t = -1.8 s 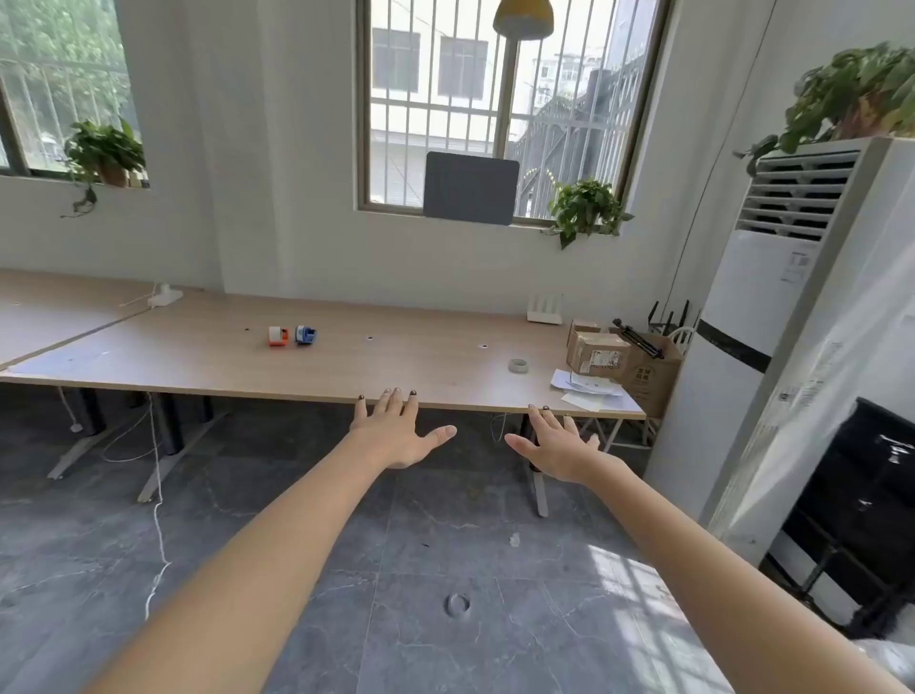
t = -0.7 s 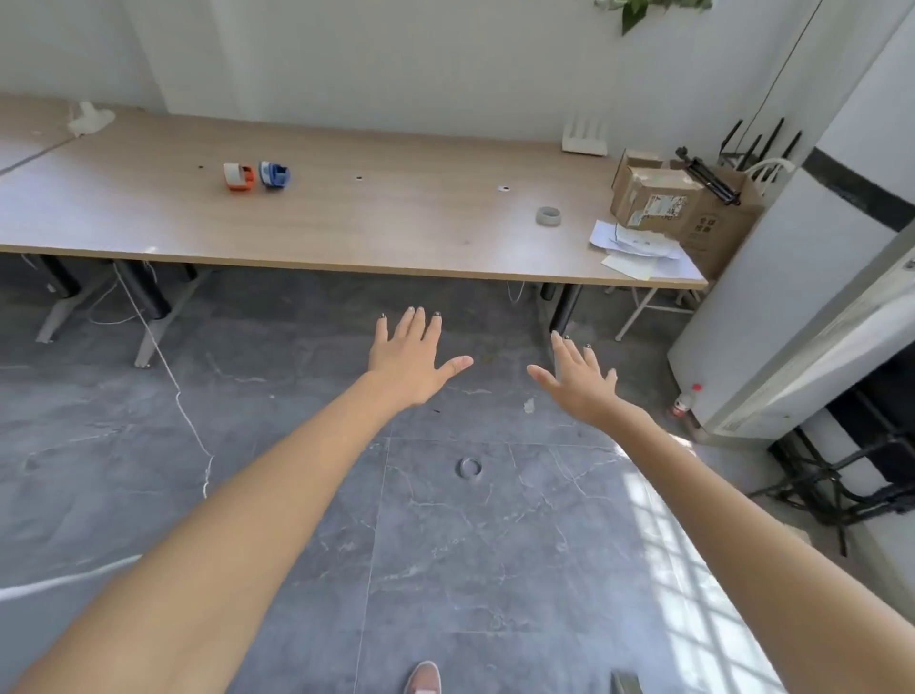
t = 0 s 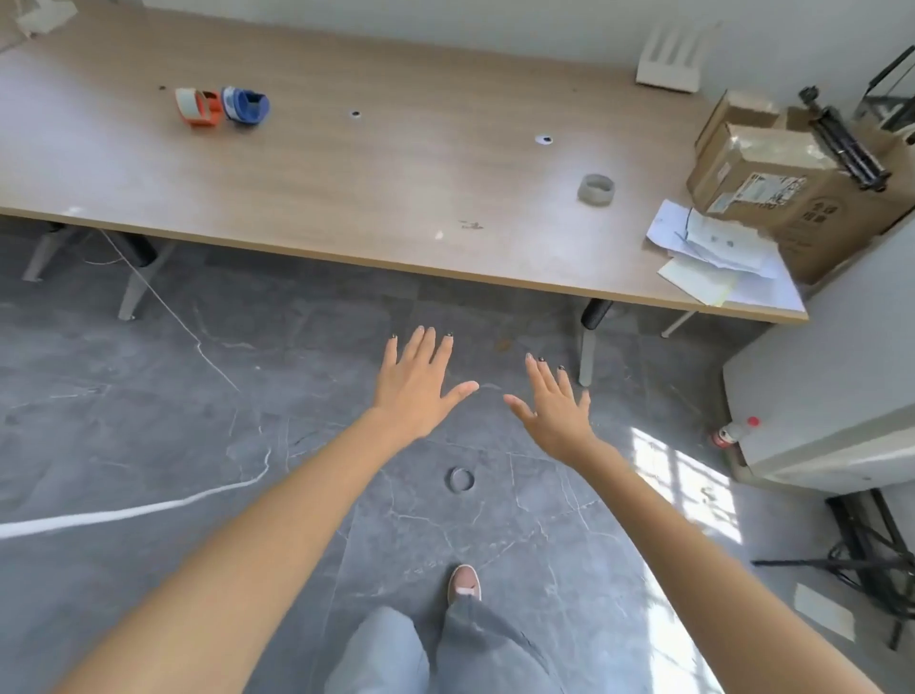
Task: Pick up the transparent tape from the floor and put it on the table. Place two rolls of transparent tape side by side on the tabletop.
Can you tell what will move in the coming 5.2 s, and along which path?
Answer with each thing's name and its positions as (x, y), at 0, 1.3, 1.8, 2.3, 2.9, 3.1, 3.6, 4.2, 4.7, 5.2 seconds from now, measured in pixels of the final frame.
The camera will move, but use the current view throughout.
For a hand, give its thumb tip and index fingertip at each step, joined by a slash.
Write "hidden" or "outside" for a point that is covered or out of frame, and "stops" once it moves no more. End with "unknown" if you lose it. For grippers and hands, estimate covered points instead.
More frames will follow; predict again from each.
transparent tape roll: (460, 479) (460, 467) (484, 352) (515, 237) (575, 190) (591, 171) (570, 143) (560, 142) (570, 96) (490, 79)
transparent tape roll: (596, 189) (596, 189) (596, 189) (596, 189) (596, 189) (596, 189) (596, 189) (597, 184) (584, 97) (505, 84)
left hand: (472, 380)/(446, 330) (436, 492)/(445, 481) (429, 390)/(451, 380) (500, 243)/(498, 242) (578, 201)/(570, 203) (587, 217)/(587, 201) (587, 157)/(581, 153) (572, 138)/(571, 147) (586, 77)/(586, 88) (504, 59)/(506, 63)
right hand: (506, 392)/(530, 353) (478, 494)/(472, 481) (506, 383)/(499, 376) (532, 283)/(521, 263) (585, 233)/(590, 210) (605, 203)/(610, 186) (603, 174)/(605, 143) (600, 204)/(598, 183) (593, 73)/(587, 76) (508, 60)/(501, 60)

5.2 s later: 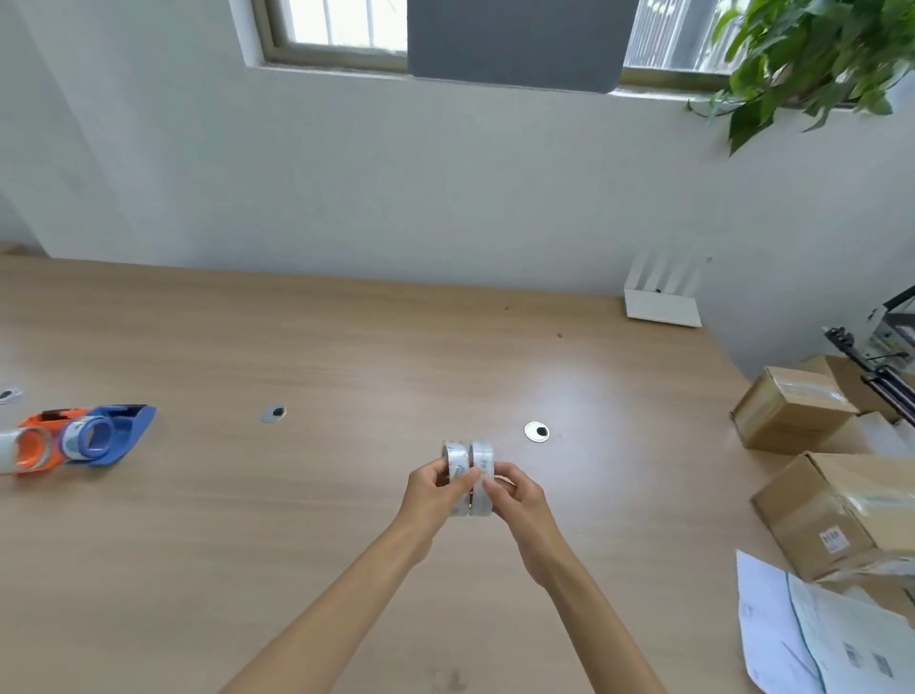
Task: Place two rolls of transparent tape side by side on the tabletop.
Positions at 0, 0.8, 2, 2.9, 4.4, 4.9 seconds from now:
transparent tape roll: (456, 477) (343, 479) (167, 464) (67, 472) (181, 442) (178, 439)
transparent tape roll: (482, 477) (353, 483) (148, 466) (32, 468) (232, 447) (230, 451)
left hand: (479, 467)/(481, 466) (309, 484)/(323, 478) (49, 459)/(75, 455) outside (98, 411)/(109, 404) outside/(6, 452)
right hand: (485, 477)/(473, 473) (288, 511)/(305, 495) (7, 479)/(30, 470) outside (134, 423)/(145, 425) outside

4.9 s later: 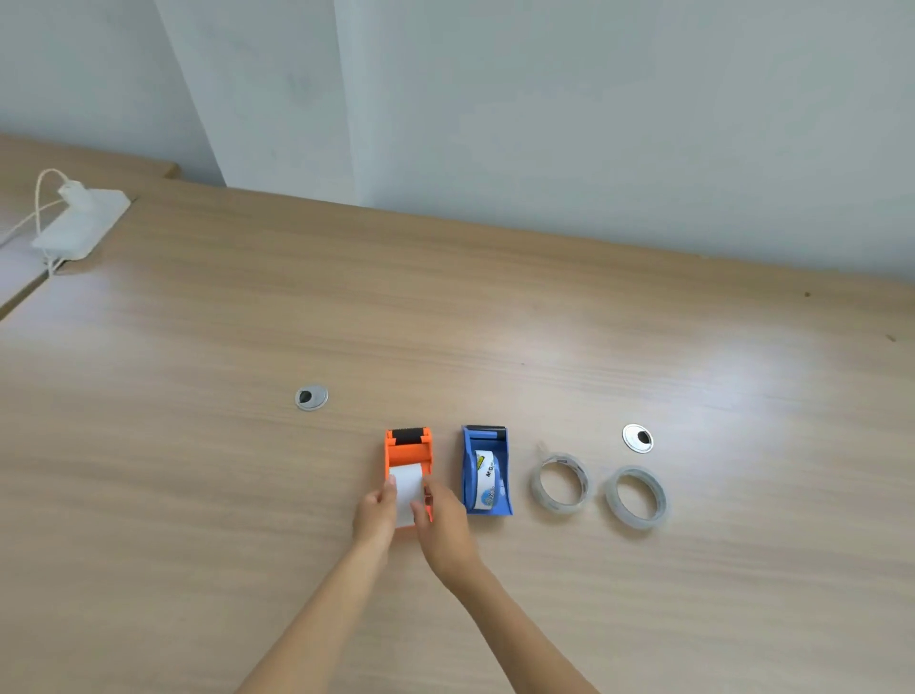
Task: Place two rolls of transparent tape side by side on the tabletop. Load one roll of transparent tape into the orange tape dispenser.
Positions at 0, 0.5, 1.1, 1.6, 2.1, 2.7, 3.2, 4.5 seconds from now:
transparent tape roll: (559, 484) (559, 484) (559, 484) (559, 484) (559, 484) (557, 483) (551, 469) (483, 476)
orange tape dispenser: (409, 475) (415, 485) (418, 415) (409, 453) (419, 478) (413, 464) (432, 454) (491, 471)
wide whitish tape roll: (407, 492) (413, 502) (443, 414) (441, 371) (418, 389) stops
left hand: (395, 471)/(402, 500) (406, 511)/(411, 496) (412, 415)/(413, 399) (409, 453)/(415, 438) (421, 475)/(426, 477) (420, 464)/(425, 476) (440, 463)/(444, 470) (496, 471)/(511, 473)
right hand: (419, 504)/(411, 489) (411, 522)/(413, 515) (457, 419)/(452, 414) (445, 386)/(441, 392) (449, 407)/(434, 413) (553, 519)/(555, 505) (558, 450)/(564, 480) (500, 538)/(491, 493)

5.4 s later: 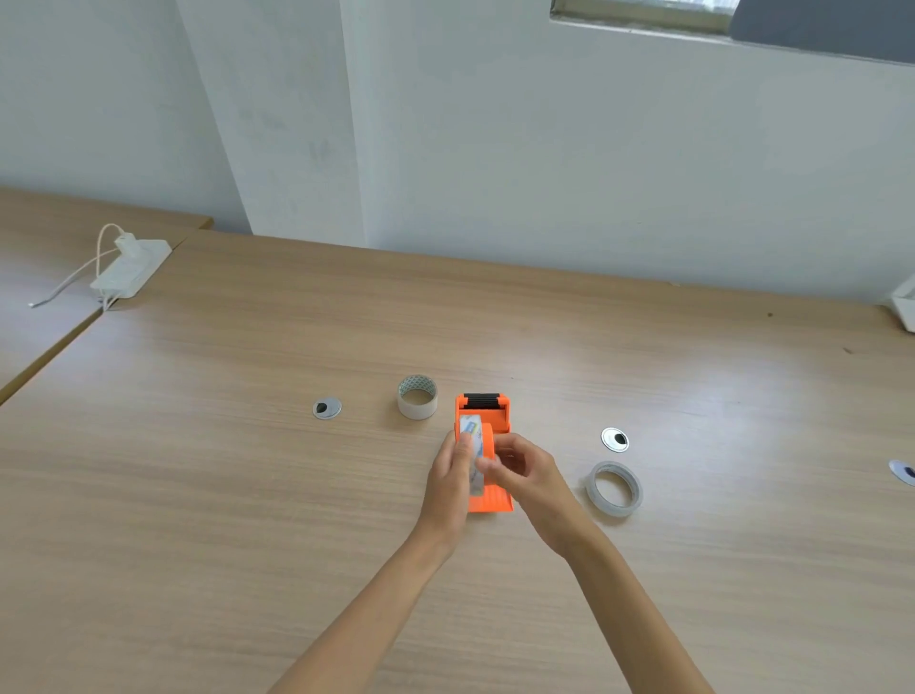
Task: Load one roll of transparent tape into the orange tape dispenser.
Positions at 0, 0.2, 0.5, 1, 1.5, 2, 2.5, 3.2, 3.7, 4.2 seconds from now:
transparent tape roll: (472, 451) (478, 453) (470, 456) (469, 462) (470, 461) (466, 465) (471, 464) (467, 477) (488, 467) (474, 450)
orange tape dispenser: (485, 452) (489, 453) (486, 455) (483, 461) (479, 460) (473, 470) (478, 469) (484, 491) (478, 467) (479, 466)
left hand: (471, 436)/(493, 436) (471, 431)/(498, 438) (470, 434)/(494, 441) (463, 441)/(489, 445) (468, 445)/(489, 441) (486, 481)/(490, 437) (498, 480)/(494, 442) (500, 483)/(503, 461) (514, 487)/(507, 437) (490, 438)/(492, 436)
right hand: (476, 455)/(474, 450) (479, 445)/(484, 459) (476, 448)/(477, 463) (472, 445)/(476, 469) (473, 446)/(476, 465) (488, 447)/(496, 438) (475, 451)/(466, 449) (465, 416)/(460, 431) (492, 374)/(474, 380) (463, 412)/(460, 387)

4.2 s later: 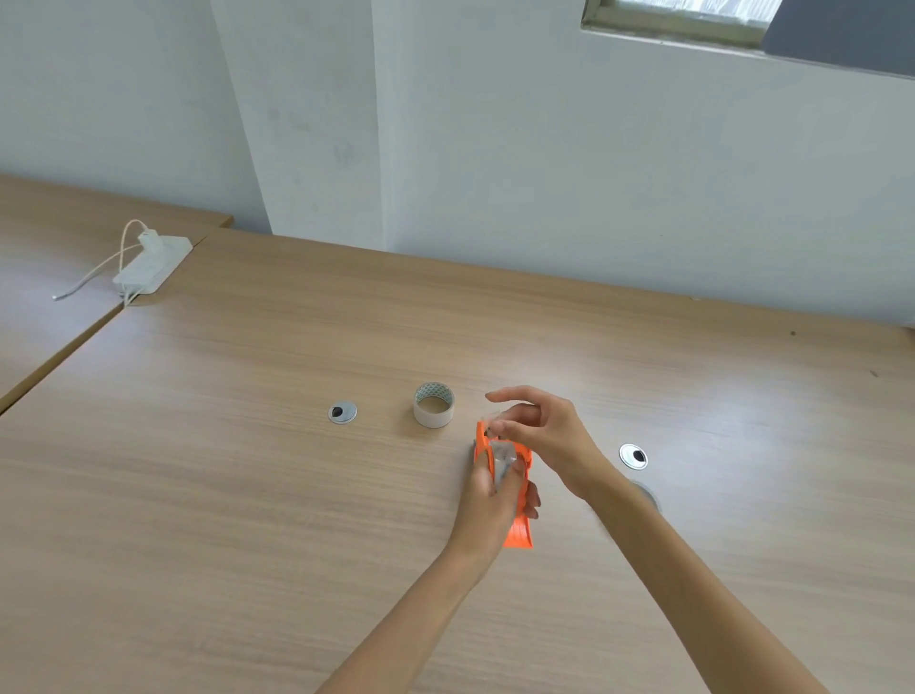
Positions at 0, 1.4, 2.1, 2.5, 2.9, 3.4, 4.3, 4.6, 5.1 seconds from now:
transparent tape roll: (505, 469) (508, 474) (517, 468) (516, 481) (519, 495) (515, 498) (512, 488) stops
orange tape dispenser: (505, 484) (517, 471) (511, 453) (518, 462) (521, 480) (516, 476) (506, 466) stops
left hand: (518, 455)/(519, 453) (524, 466)/(525, 489) (527, 465)/(531, 479) (529, 474)/(536, 481) (533, 503)/(537, 481) (536, 490)/(530, 487) (531, 480)/(528, 466) (524, 478)/(522, 471) (527, 482)/(524, 457)
right hand: (491, 427)/(488, 401) (514, 380)/(524, 335) (527, 387)/(532, 346) (539, 389)/(539, 354) (543, 377)/(546, 345) (548, 370)/(530, 374) (506, 411)/(502, 368) (521, 409)/(512, 371) (514, 411)/(509, 380)

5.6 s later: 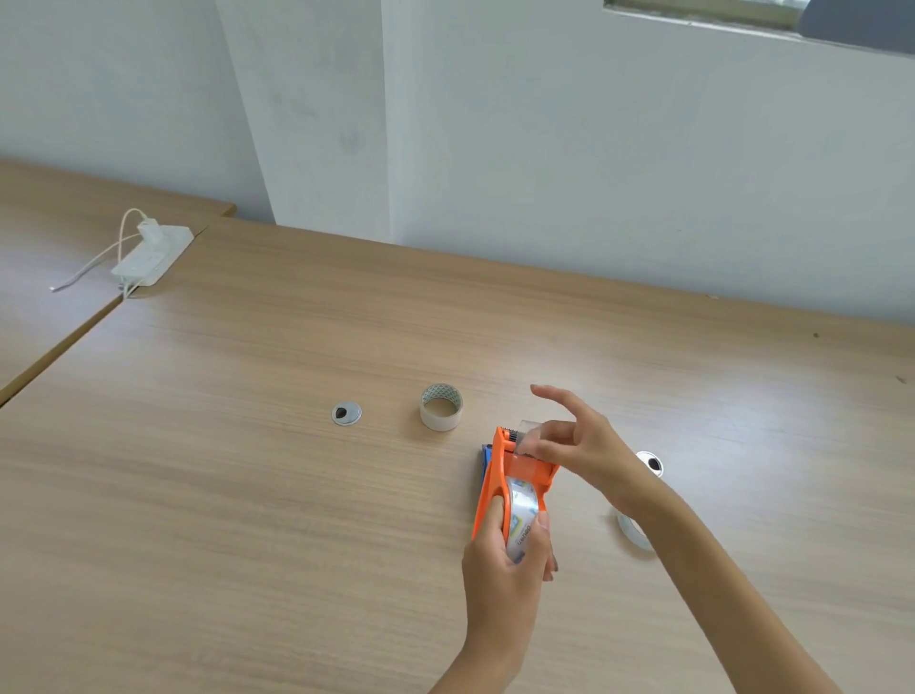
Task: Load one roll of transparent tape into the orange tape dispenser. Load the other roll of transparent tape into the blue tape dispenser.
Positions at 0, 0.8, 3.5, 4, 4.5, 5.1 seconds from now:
transparent tape roll: (522, 515) (539, 507) (419, 456) (431, 448) (426, 471) (431, 465)
orange tape dispenser: (516, 495) (526, 487) (434, 468) (440, 459) (435, 470) (441, 467)
left hand: (543, 513)/(541, 500) (561, 504)/(558, 484) (429, 441)/(434, 459) (439, 441)/(443, 453) (436, 468)/(439, 484) (443, 452)/(437, 443)
right hand: (524, 439)/(527, 393) (544, 439)/(539, 399) unknown

